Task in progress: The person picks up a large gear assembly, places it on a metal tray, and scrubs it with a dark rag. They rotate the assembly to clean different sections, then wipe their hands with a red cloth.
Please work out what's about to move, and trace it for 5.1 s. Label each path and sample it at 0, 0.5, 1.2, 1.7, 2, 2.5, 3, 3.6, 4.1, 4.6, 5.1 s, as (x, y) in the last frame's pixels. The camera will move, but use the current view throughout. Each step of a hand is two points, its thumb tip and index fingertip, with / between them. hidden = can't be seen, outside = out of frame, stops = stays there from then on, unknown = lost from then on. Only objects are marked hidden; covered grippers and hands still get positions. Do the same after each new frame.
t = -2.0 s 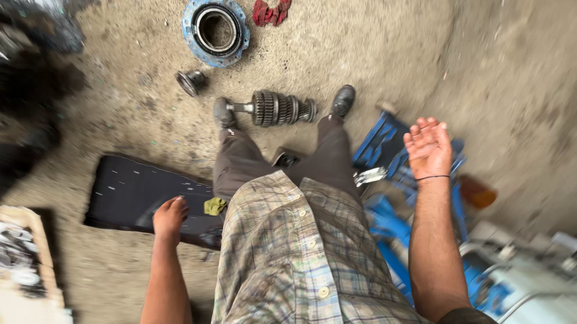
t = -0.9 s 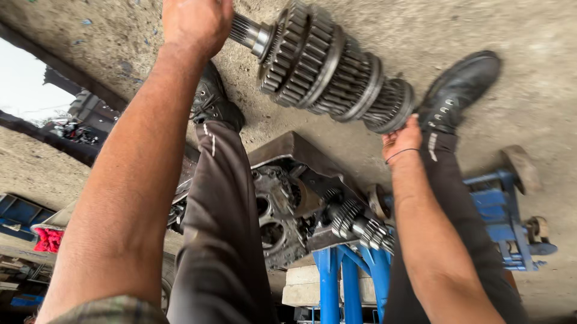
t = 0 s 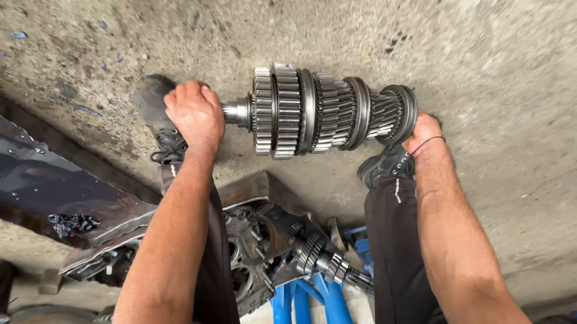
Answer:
large steel gear shaft assembly: (317, 112) (316, 107) (317, 106) (319, 106) (317, 106) (317, 107) (308, 112) (302, 116) (294, 116) (289, 126) (282, 135)
left hand: (206, 90)/(202, 88) (207, 103)/(201, 105) (223, 109)/(230, 116) (222, 107)/(231, 117) (223, 109)/(231, 118) (221, 105)/(229, 116) (215, 103)/(226, 111) (209, 100)/(226, 119) (292, 173)/(301, 179) (347, 124)/(377, 118) (332, 130)/(356, 118)
right hand: (402, 106)/(395, 104) (422, 77)/(407, 74) (442, 60)/(430, 64) (458, 55)/(436, 68) (456, 49)/(442, 71) (452, 57)/(447, 80) (455, 69)/(451, 92) (452, 83)/(451, 106) (445, 98)/(445, 117) (441, 123)/(437, 145) (436, 138)/(429, 158)

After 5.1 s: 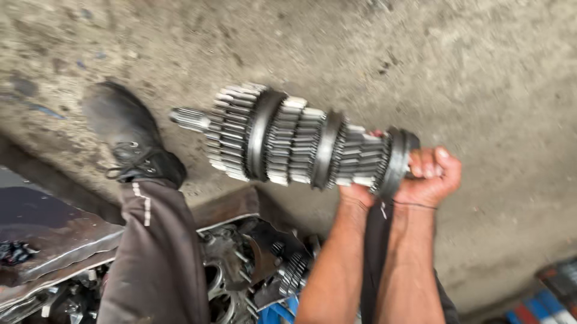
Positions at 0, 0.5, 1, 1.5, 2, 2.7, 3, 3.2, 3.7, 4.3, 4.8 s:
large steel gear shaft assembly: (296, 144) (283, 168) (217, 206) outside outside outside outside outside outside (79, 234) (80, 217)
left hand: (340, 141)/(367, 130) (331, 178)/(365, 169) (252, 248)/(289, 238) outside outside outside outside outside outside outside outside
right hand: (446, 151)/(439, 169) (446, 223)/(435, 245) outside outside outside outside outside outside (64, 89)/(131, 85) (133, 89)/(152, 110) (126, 89)/(152, 113)

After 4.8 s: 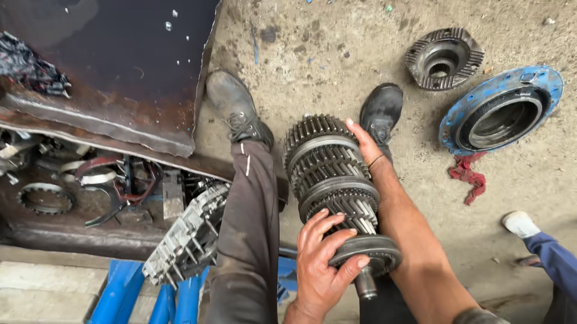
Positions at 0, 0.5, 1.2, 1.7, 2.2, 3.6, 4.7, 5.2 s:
large steel gear shaft assembly: (334, 187) (336, 197) (335, 206) (334, 199) (332, 198) (324, 222) (252, 293) (214, 275)
left hand: (367, 265)/(350, 238) (352, 263)/(353, 243) (274, 139)/(287, 145) (284, 139)/(292, 139) (286, 145)/(293, 148) (282, 159)/(289, 156) (163, 205)/(188, 195) outside/(76, 165)
right hand: (351, 127)/(335, 137) (349, 132)/(337, 133) (351, 135)/(340, 135) (351, 132)/(339, 132) (349, 137)/(337, 135) (354, 165)/(347, 155) (257, 203)/(246, 184) (295, 137)/(267, 127)

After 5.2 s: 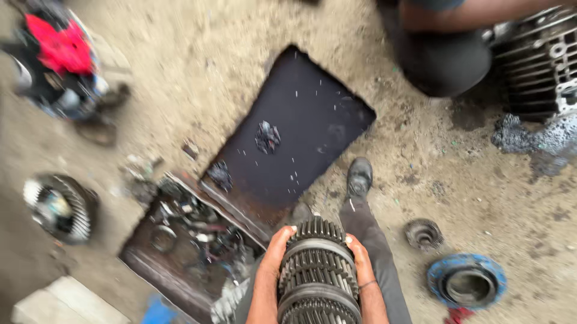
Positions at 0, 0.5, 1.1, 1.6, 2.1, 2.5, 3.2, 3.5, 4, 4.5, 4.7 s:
large steel gear shaft assembly: (317, 277) (313, 237) (239, 195) (248, 208) (247, 202) (251, 200) (250, 198) (249, 199) (250, 198) (248, 188) (249, 190)
left hand: (291, 232)/(295, 232) (283, 191)/(292, 195) (229, 146)/(235, 151) (252, 153)/(254, 160) (247, 158)/(252, 163) (248, 158)/(253, 163) (250, 153)/(254, 156) (253, 154)/(249, 156) (253, 155)/(245, 151) (250, 171)/(229, 161) (252, 176)/(232, 164)
right hand: (350, 243)/(340, 237) (338, 199)/(335, 194) (276, 168)/(273, 164) (290, 187)/(288, 185) (281, 179)/(279, 177) (283, 176)/(280, 175) (283, 176)/(281, 175) (283, 181)/(280, 178) stops

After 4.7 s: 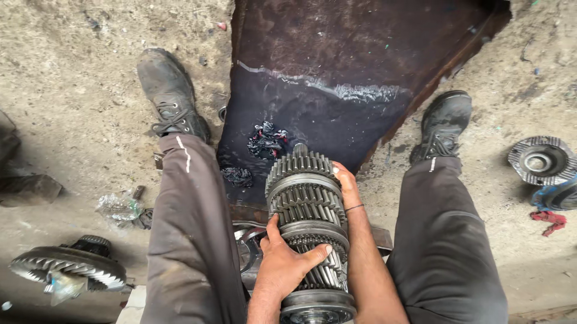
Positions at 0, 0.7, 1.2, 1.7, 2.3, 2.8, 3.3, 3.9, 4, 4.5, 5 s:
large steel gear shaft assembly: (308, 229) (319, 225) (335, 221) (355, 213) (372, 159) (359, 107) (359, 84) (350, 72) (349, 69) (350, 64) (355, 67)
left hand: (330, 253)/(269, 217) (344, 248)/(357, 236) (373, 238)/(372, 240) (388, 223)/(387, 231) (371, 116)/(376, 109) (359, 43)/(371, 55) (356, 8)/(370, 25) outside outside outside outside
right hand: (338, 170)/(328, 162) (339, 159)/(334, 148) (350, 163)/(339, 152) (448, 199)/(383, 174) (442, 118)/(410, 115) (419, 45)/(406, 49) (427, 6)/(399, 13) outside outside outside outside

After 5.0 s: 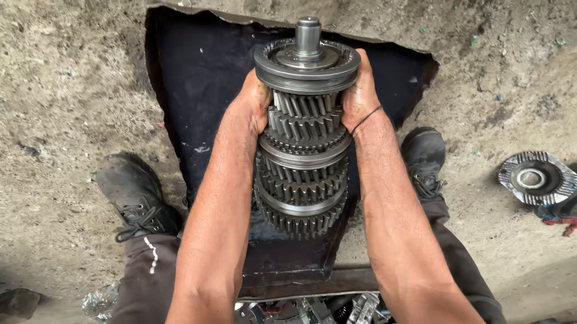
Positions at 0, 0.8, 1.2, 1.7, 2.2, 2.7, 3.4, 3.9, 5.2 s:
large steel gear shaft assembly: (304, 146) (278, 157) (272, 149) (273, 136) (275, 140) (278, 134) (268, 143) (264, 152) (276, 141)
left hand: (279, 59)/(301, 71) (232, 105)/(249, 103) (203, 88)/(236, 90) (205, 82)/(241, 82) (203, 91)/(220, 88) (209, 93)/(231, 105) (195, 106)/(182, 74) (202, 109)/(183, 72) (224, 38)/(205, 40)
right hand: (353, 46)/(322, 56) (288, 61)/(263, 83) (265, 44)/(236, 66) (268, 30)/(238, 47) (266, 33)/(240, 47) (271, 29)/(253, 41) (263, 38)/(250, 44) (240, 31)/(240, 34) (338, 193)/(339, 183)

